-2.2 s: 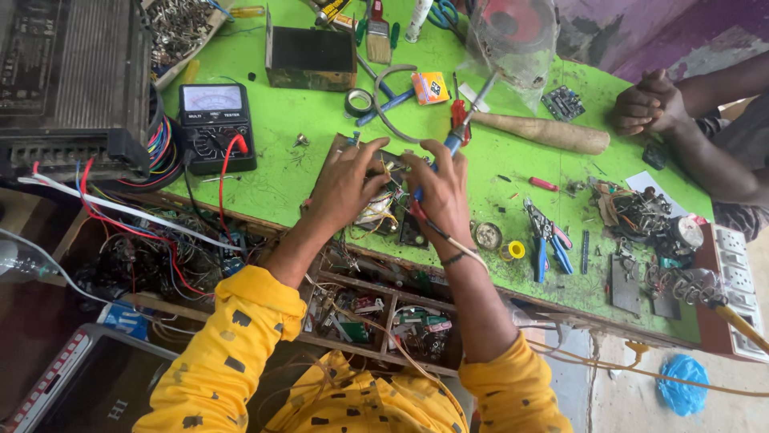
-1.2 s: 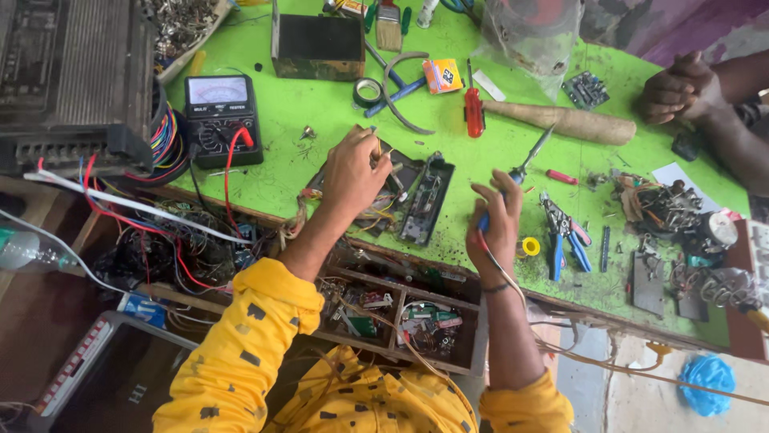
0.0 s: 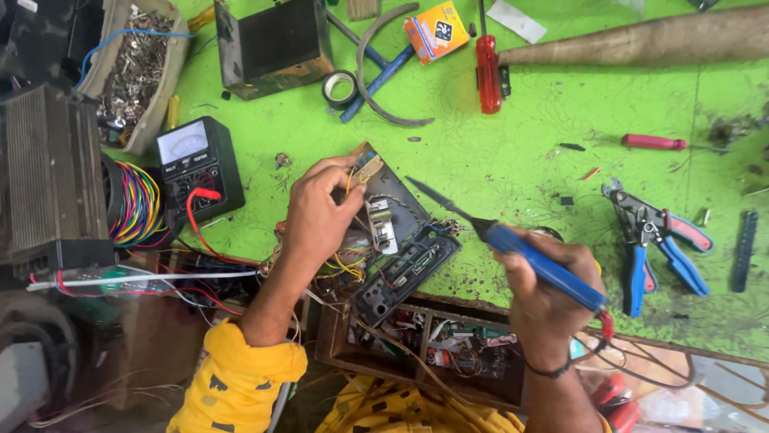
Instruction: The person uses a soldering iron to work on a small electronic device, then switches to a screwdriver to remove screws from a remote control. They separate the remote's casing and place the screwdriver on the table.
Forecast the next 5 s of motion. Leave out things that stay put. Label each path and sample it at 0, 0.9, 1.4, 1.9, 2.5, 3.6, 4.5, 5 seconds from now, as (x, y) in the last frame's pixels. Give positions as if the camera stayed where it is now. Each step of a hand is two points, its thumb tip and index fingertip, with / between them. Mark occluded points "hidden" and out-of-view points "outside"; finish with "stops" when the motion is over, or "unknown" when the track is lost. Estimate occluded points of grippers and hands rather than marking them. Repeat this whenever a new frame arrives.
blue soldering iron: (511, 244) (447, 246) (429, 244) (420, 244) stops
open electronic device with circuit boards and wires: (367, 220) (348, 233) (344, 238) (342, 240) stops
left hand: (362, 189)/(349, 189) (344, 199)/(335, 191) (336, 205)/(337, 194) (335, 210)/(336, 193) (336, 202)/(335, 192) (333, 207)/(332, 195) (332, 204)/(329, 193) (313, 207)/(320, 193)
right hand: (508, 253)/(536, 245) (435, 253)/(450, 236) (418, 255)/(430, 237) (409, 256)/(421, 234) (407, 256)/(421, 236) stops

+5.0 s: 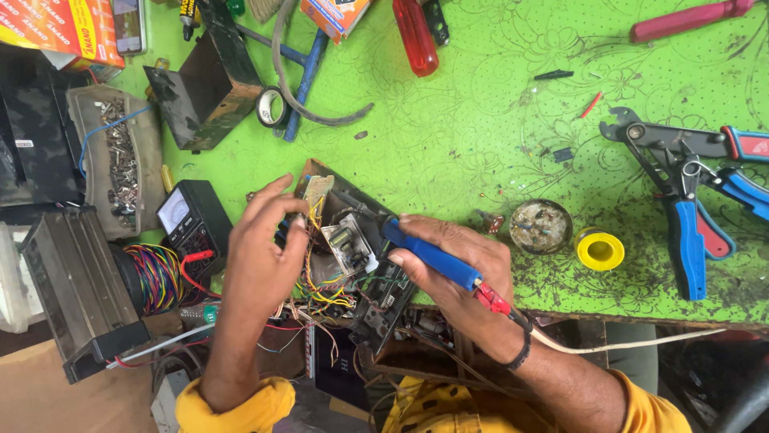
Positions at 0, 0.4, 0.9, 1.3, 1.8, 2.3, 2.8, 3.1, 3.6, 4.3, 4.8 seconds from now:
blue soldering iron: (406, 239) (407, 240) (418, 241) (485, 265) (477, 255) (488, 245) (489, 244) (485, 244) (482, 246) (478, 245) (473, 246)
open electronic device with circuit boards and wires: (336, 242) (340, 242) (340, 242) (358, 231) (359, 222) (353, 216) (357, 209) (350, 207) (348, 202) (351, 204) (345, 209)
black plastic front panel: (386, 301) (386, 301) (386, 301) (396, 294) (394, 275) (391, 261) (392, 256) (390, 259) (385, 256) (397, 256) (390, 254)
left hand: (299, 223)/(303, 205) (316, 233)/(310, 219) (312, 208)/(320, 201) (353, 199)/(350, 167) (328, 166)/(329, 171) (322, 148)/(322, 151) (322, 144)/(321, 146) (316, 143)/(316, 148) (311, 141)/(313, 147) (343, 159)/(331, 154) (328, 159)/(317, 157)
right hand: (394, 259)/(405, 229) (393, 258)/(402, 229) (401, 258)/(416, 230) (469, 292)/(492, 263) (462, 274)/(475, 263) (470, 268)/(486, 259) (472, 269)/(487, 258) (468, 267)/(482, 257) (463, 269)/(479, 260) (462, 265)/(475, 258) (460, 267)/(470, 262)

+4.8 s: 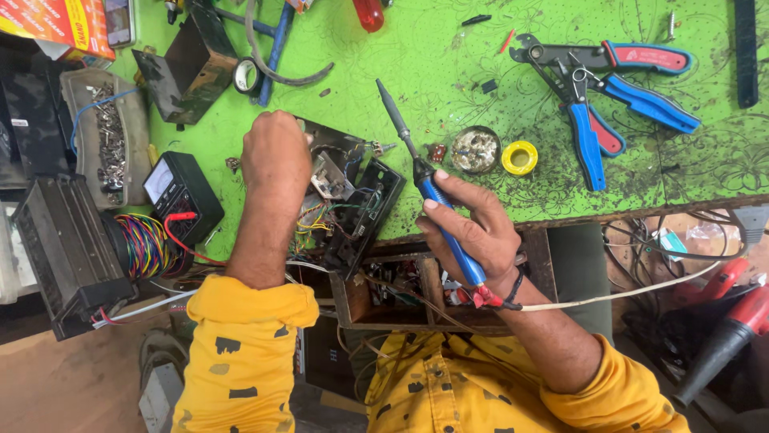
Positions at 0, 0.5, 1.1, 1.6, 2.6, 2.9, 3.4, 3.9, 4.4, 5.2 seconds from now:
blue soldering iron: (431, 191) (434, 189) (379, 100) (345, 90) (342, 84) (341, 84) (474, 230) (557, 245) (540, 266) (408, 183)
open electronic device with circuit boards and wires: (322, 183) (326, 184) (336, 210) (336, 214) (335, 209) (336, 209) (334, 212) stops
black plastic front panel: (364, 219) (367, 218) (364, 257) stops
left hand: (305, 138)/(295, 137) (313, 149)/(296, 137) (341, 177)/(329, 167) (332, 172)/(325, 170) (321, 175)/(319, 169) (316, 175)/(313, 173) (322, 171)/(314, 174) (325, 173)/(318, 172) (327, 177)/(317, 175) (325, 180)/(314, 174)
right hand: (422, 215)/(427, 203) (426, 215)/(429, 205) (360, 172)/(353, 162) (338, 154)/(322, 138) (334, 153)/(323, 142) (334, 152)/(323, 142) (468, 265)/(482, 217) (547, 262)/(574, 243) (518, 258)/(549, 234) (396, 190)/(408, 175)

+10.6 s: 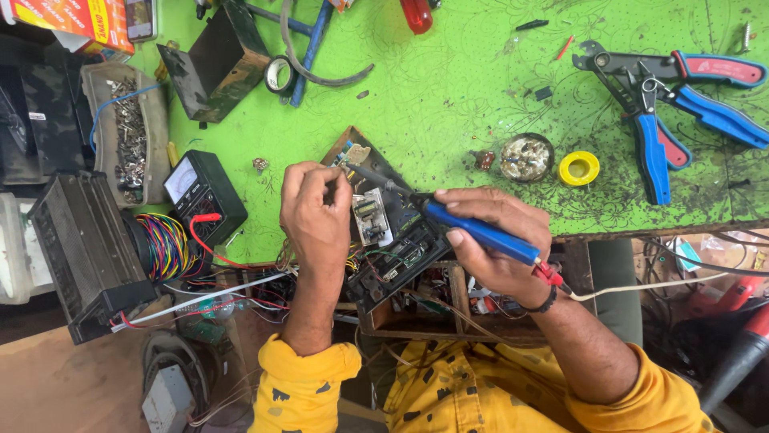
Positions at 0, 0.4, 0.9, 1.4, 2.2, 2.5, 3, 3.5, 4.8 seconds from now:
blue soldering iron: (449, 219) (443, 216) (439, 217) (439, 215) (472, 201) (489, 215) (509, 139) hidden hidden
open electronic device with circuit boards and wires: (361, 213) (360, 213) (360, 214) (360, 213) (363, 213) (357, 187) (324, 193) (319, 205) (319, 205)
black plastic front panel: (400, 263) (400, 263) (400, 263) (400, 263) (400, 263) (399, 243) (378, 154) stops
left hand: (340, 176)/(334, 172) (340, 177)/(333, 175) (340, 175)/(333, 173) (340, 174)/(334, 174) (342, 173)/(334, 174) (331, 154)/(317, 152) (331, 188)/(305, 168) (430, 313)/(438, 294) (391, 325)/(385, 290)
right hand: (451, 224)/(454, 206) (442, 224)/(445, 206) (439, 226)/(441, 206) (439, 222)/(443, 204) (462, 210)/(470, 192) (440, 266)/(434, 253) (466, 199)/(455, 172) unknown

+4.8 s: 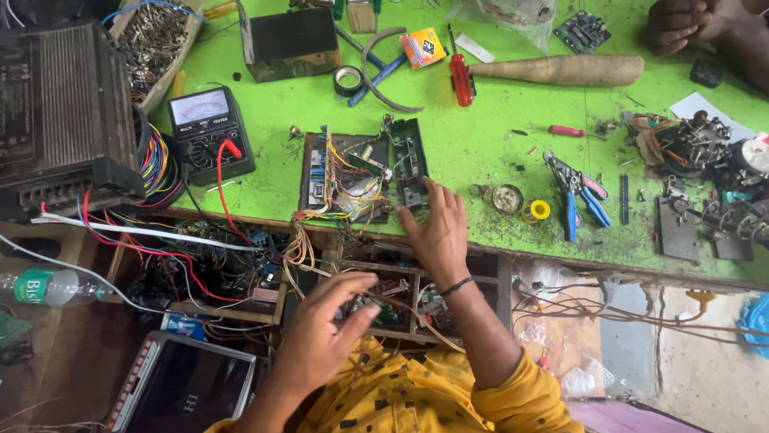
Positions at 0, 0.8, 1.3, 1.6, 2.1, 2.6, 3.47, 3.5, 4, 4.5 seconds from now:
black plastic front panel: (408, 164) (387, 155) (373, 180) (373, 181) (380, 171) (380, 164) stops
left hand: (376, 305)/(373, 276) (373, 162)/(370, 118) (338, 210)/(346, 166) (337, 211)/(339, 170) (354, 199)/(341, 138) (342, 167)/(340, 148) (449, 401)/(472, 381) (458, 402)/(480, 380) (417, 311)/(420, 296) (363, 211)/(355, 193)
right hand: (402, 208)/(428, 175) (410, 194)/(425, 152) (401, 198)/(406, 167) (399, 196)/(403, 170) (397, 192)/(405, 167) (402, 186)/(405, 171) (409, 186)/(411, 170) (410, 186)/(411, 170) (413, 186)/(415, 171) (417, 183)/(417, 169)

